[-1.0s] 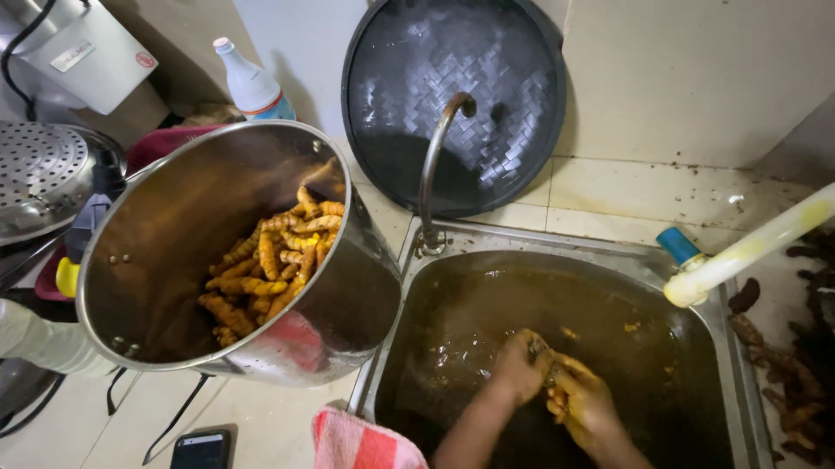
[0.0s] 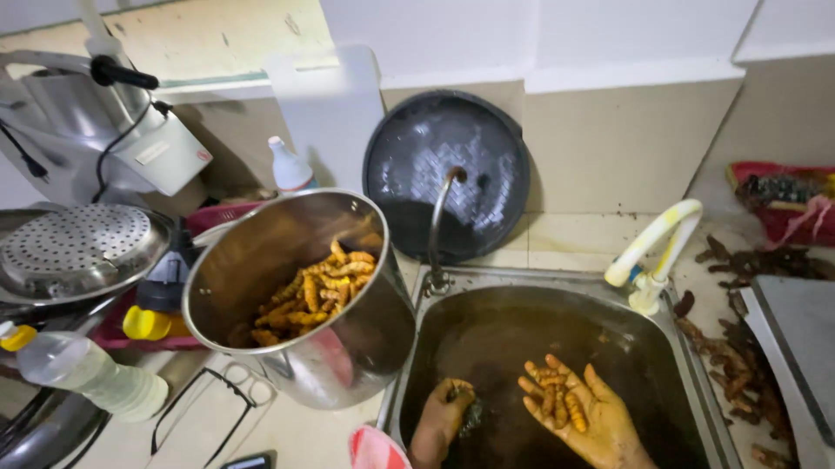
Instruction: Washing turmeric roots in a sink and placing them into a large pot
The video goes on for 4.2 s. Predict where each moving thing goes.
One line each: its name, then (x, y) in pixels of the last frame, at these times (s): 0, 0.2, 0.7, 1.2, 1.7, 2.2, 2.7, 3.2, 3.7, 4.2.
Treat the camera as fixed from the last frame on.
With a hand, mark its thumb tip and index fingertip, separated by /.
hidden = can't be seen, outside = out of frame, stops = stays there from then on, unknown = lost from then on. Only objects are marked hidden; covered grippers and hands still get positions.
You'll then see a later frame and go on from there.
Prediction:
handful of turmeric roots: (557, 396) (522, 384) (527, 386) (535, 410) (536, 420) (544, 428) (544, 434) (545, 427) (560, 428) (549, 405)
steel wool scrubber: (468, 412) (459, 402) (472, 414) (497, 406) (502, 394) (495, 356) (499, 363) (503, 368) (506, 373) (462, 393)
left hand: (473, 390)/(471, 389) (472, 391)/(471, 394) (476, 401)/(476, 400) (513, 398)/(510, 390) (517, 398)/(508, 386) (517, 353)/(513, 351) (533, 369)/(518, 365) (520, 377)/(512, 367) (520, 382)/(509, 366) (477, 399)/(470, 379)
right hand: (587, 364)/(549, 358) (557, 341)/(513, 342) (534, 357)/(519, 360) (542, 374)/(515, 368) (550, 376)/(512, 385) (539, 393)/(532, 399) (541, 395)/(538, 410) (545, 394)/(543, 405) (563, 391)/(554, 402) (557, 375)/(546, 378)

